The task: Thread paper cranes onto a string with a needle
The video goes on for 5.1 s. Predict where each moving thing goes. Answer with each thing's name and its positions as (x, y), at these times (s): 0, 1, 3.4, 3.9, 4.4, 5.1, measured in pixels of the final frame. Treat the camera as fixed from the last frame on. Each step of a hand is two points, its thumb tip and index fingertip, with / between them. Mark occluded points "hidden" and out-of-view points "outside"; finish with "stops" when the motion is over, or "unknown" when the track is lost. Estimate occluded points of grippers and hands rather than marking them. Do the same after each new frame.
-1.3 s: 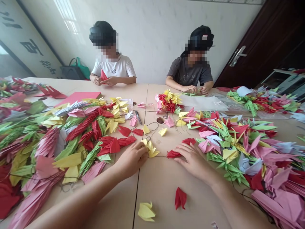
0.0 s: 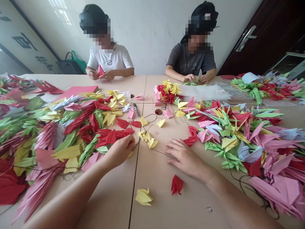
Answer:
string of red paper cranes: hidden hidden hidden (127, 142) (155, 173) (156, 166)
yellow paper cranes on black thread: (148, 139) (144, 128) stops
left hand: (133, 142)/(132, 146) (123, 125)/(124, 119) unknown
right hand: (168, 159)/(164, 154) (168, 165)/(169, 169) (168, 165)/(169, 167) (171, 154)/(169, 158) (173, 146)/(169, 146) (174, 166)/(171, 163)

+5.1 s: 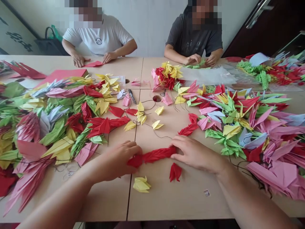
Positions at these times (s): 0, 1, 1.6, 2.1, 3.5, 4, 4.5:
string of red paper cranes: (153, 155) (154, 152) (155, 154) (159, 153) (155, 148) (154, 151) (149, 143)
left hand: (138, 167)/(142, 159) (146, 156)/(150, 141) (149, 159)/(154, 142) (150, 155)/(151, 143) (145, 143)/(147, 143) (149, 144)/(150, 148) (140, 138)/(140, 140)
right hand: (173, 155)/(170, 152) (163, 154)/(161, 154) (161, 157)/(156, 153) (163, 150)/(164, 159) (166, 156)/(160, 144) (167, 157)/(161, 144) (180, 159)/(167, 133)

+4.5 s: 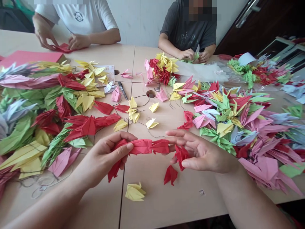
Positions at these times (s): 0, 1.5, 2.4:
red paper crane: (182, 156) (162, 159) (158, 165)
right hand: (180, 165)/(164, 134) (176, 140)/(171, 143) (170, 140)/(176, 147)

